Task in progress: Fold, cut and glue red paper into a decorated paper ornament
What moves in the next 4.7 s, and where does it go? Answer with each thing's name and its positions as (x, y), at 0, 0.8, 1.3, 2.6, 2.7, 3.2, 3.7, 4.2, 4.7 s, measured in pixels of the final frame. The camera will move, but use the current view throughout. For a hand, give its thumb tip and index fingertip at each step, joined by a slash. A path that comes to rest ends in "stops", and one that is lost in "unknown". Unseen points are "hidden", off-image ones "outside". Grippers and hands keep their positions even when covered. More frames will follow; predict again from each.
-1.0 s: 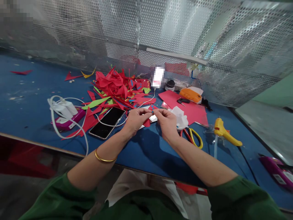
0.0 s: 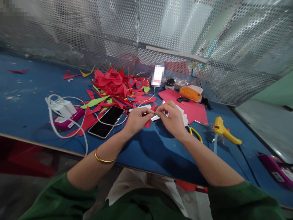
red paper cutout with blue dots: (153, 111) (154, 113) (153, 115) (153, 115) (152, 115) (152, 115) (155, 113) (156, 112) (166, 120)
left hand: (154, 114)/(154, 117) (156, 116)/(152, 114) (157, 116)/(156, 117) (156, 115)/(156, 117) (156, 116)/(156, 118) (156, 117)/(156, 119) (156, 112)/(155, 117) (157, 113)/(155, 119) (161, 118)/(158, 125)
right hand: (157, 111)/(157, 113) (160, 111)/(162, 114) (159, 112)/(160, 115) (157, 113)/(162, 107) (156, 114)/(160, 109) (157, 115)/(159, 110) (159, 111)/(162, 108) (160, 114)/(165, 106) (172, 114)/(172, 107)

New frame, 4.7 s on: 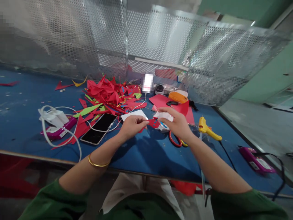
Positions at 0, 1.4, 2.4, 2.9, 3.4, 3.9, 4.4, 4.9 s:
red paper cutout with blue dots: (153, 123) (162, 118) (160, 118) (159, 116) (156, 114) stops
yellow hot glue gun: (206, 130) (206, 130) (212, 112) (177, 114) (171, 121) stops
left hand: (149, 122)/(147, 128) (156, 113)/(155, 111) (155, 113)/(155, 112) (153, 113)/(154, 111) (154, 113)/(155, 112) stops
right hand: (158, 118)/(157, 111) (185, 115)/(183, 110) (205, 116)/(204, 115) (172, 117)/(167, 119) (166, 124)/(166, 124) (165, 124)/(167, 125) stops

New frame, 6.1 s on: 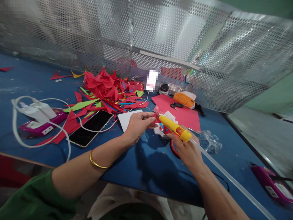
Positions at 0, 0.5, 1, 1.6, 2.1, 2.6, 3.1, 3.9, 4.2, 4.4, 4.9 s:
red paper cutout with blue dots: (158, 119) (158, 119) (158, 119) (161, 122) (153, 109) (148, 102) (137, 94) stops
yellow hot glue gun: (175, 128) (175, 129) (176, 128) (197, 120) (212, 131) (212, 139) stops
left hand: (157, 118)/(158, 116) (156, 117)/(157, 115) (157, 117)/(157, 115) (155, 117)/(155, 115) (146, 105)/(145, 104) (139, 100)/(138, 98) (128, 94)/(127, 90) (129, 95)/(129, 92) stops
right hand: (169, 132)/(169, 134) (168, 132)/(169, 133) (169, 131)/(169, 134) (192, 121)/(186, 129) (213, 138)/(213, 134) (212, 133)/(209, 126) (140, 118)/(138, 118) (138, 117)/(136, 119) (138, 117)/(136, 119) (137, 118)/(136, 119) (137, 115)/(136, 116)

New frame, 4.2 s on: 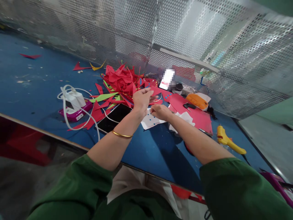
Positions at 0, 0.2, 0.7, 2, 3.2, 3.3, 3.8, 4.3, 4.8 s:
right hand: (154, 113)/(151, 114) (153, 113)/(151, 114) (153, 111)/(151, 111) (147, 112)/(147, 107) (175, 107)/(181, 110) (176, 107)/(181, 110) (179, 105)/(182, 108) (178, 111)/(181, 105) (180, 105)/(186, 104)

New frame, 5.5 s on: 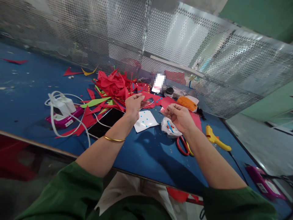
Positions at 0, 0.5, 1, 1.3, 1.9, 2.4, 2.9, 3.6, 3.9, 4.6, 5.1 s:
red paper cutout with blue dots: (153, 98) (153, 98) (152, 97) (151, 95) (151, 95) (150, 96) (151, 96) (153, 96) (169, 103) (174, 121) (181, 125)
left hand: (144, 97)/(144, 94) (144, 96)/(144, 93) (143, 95)/(143, 93) (142, 95)/(142, 91) (142, 95)/(142, 91) (142, 95)/(143, 92) (142, 95)/(143, 92) (143, 95)/(143, 93) (157, 104)/(158, 102) (170, 117)/(171, 117) (172, 118)/(167, 115)
right hand: (167, 106)/(170, 108) (167, 107)/(166, 102) (165, 107)/(163, 102) (147, 112)/(146, 114) (145, 112)/(145, 115) (147, 112)/(144, 114) (146, 112)/(145, 115) (155, 100)/(155, 100) (180, 96)/(176, 97) (174, 118)/(173, 120) (179, 116)/(177, 119)

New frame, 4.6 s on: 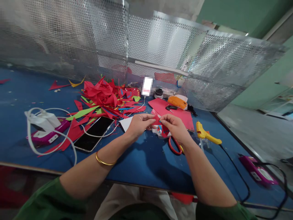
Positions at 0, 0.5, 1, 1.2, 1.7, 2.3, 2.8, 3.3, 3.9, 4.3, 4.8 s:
red paper cutout with blue dots: (161, 123) (167, 127) (165, 124) (163, 123) (162, 124) (165, 126) (166, 127) (167, 128) (164, 127) stops

